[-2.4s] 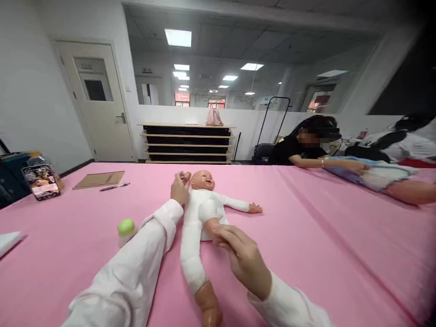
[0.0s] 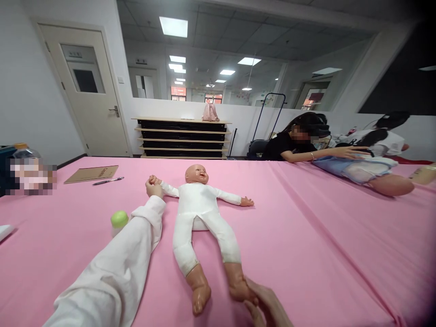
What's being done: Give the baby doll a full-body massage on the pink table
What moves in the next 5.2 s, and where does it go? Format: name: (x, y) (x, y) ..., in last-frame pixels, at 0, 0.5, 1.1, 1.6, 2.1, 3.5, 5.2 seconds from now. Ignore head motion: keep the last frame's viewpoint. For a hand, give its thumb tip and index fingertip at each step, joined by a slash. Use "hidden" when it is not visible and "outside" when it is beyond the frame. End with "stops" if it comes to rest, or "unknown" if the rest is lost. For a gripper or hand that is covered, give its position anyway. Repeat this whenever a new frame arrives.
right hand: (247, 299)/(247, 286) (250, 280)/(250, 270) (192, 236)/(183, 238) (248, 296)/(243, 283) (249, 285)/(245, 275) (236, 262)/(234, 249) (203, 235)/(193, 232)

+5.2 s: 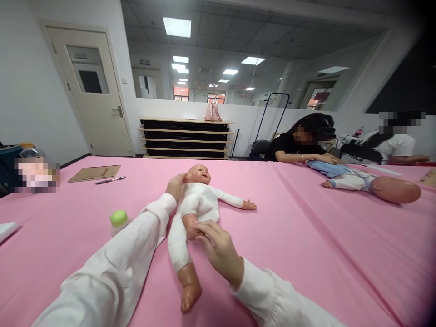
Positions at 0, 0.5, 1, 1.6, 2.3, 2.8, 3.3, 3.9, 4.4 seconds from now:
left hand: (187, 185)/(187, 176) (157, 189)/(148, 188) (165, 201)/(161, 192) (188, 279)/(187, 254) (205, 307)/(206, 277) (197, 294)/(191, 273) (176, 290)/(180, 273) (180, 259)/(195, 246) (219, 228)/(228, 229)

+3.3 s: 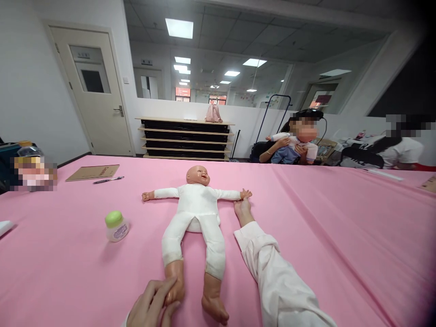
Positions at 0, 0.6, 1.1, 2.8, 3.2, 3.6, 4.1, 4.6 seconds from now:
left hand: (168, 293)/(173, 276) (172, 263)/(187, 249) (214, 230)/(223, 231) unknown
right hand: (247, 195)/(245, 187) (236, 179)/(240, 172) (197, 193)/(191, 185) (240, 188)/(239, 183) (241, 187)/(241, 182) (209, 181)/(210, 171) (206, 183)/(205, 177) (244, 188)/(244, 183)

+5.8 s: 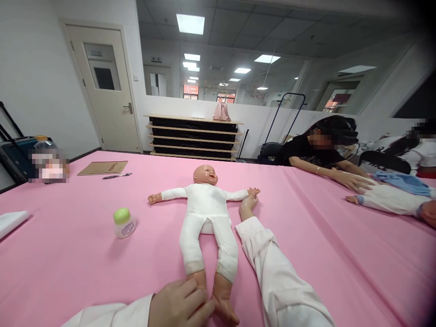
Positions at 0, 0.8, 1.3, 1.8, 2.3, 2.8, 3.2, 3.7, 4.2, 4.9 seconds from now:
left hand: (212, 310)/(213, 301) (232, 234)/(243, 234) (220, 252)/(233, 251) (212, 291)/(223, 287) (225, 230)/(237, 234) (196, 315)/(206, 309) (212, 273)/(232, 275) (227, 254)/(241, 260) outside/(212, 322) (231, 238)/(242, 241)
right hand: (257, 192)/(251, 188) (217, 190)/(213, 187) (245, 186)/(243, 182) (247, 187)/(249, 183) (208, 191)/(204, 188) (257, 194)/(256, 189) (232, 184)/(231, 178) (216, 189)/(211, 186) (255, 194)/(255, 189) (212, 188)/(209, 186)

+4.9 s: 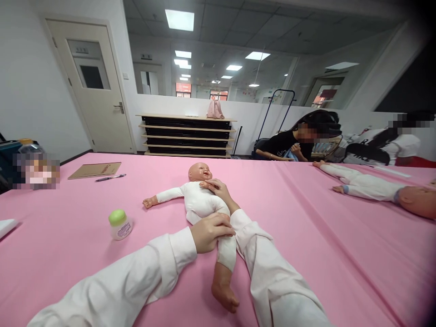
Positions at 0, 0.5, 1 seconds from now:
left hand: (227, 232)/(238, 234) (200, 314)/(210, 300) (178, 326)/(187, 310)
right hand: (207, 185)/(204, 183) (248, 184)/(246, 181) (252, 191)/(254, 189)

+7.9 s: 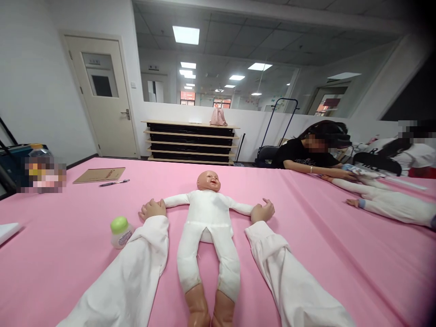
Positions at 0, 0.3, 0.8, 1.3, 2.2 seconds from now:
left hand: (161, 201)/(154, 200) (162, 197)/(155, 192) (157, 194)/(149, 192) (155, 195)/(151, 194) (158, 195)/(160, 192)
right hand: (258, 195)/(258, 193) (200, 181)/(198, 179) (157, 192)/(155, 199) (157, 192)/(151, 194) (159, 191)/(156, 190)

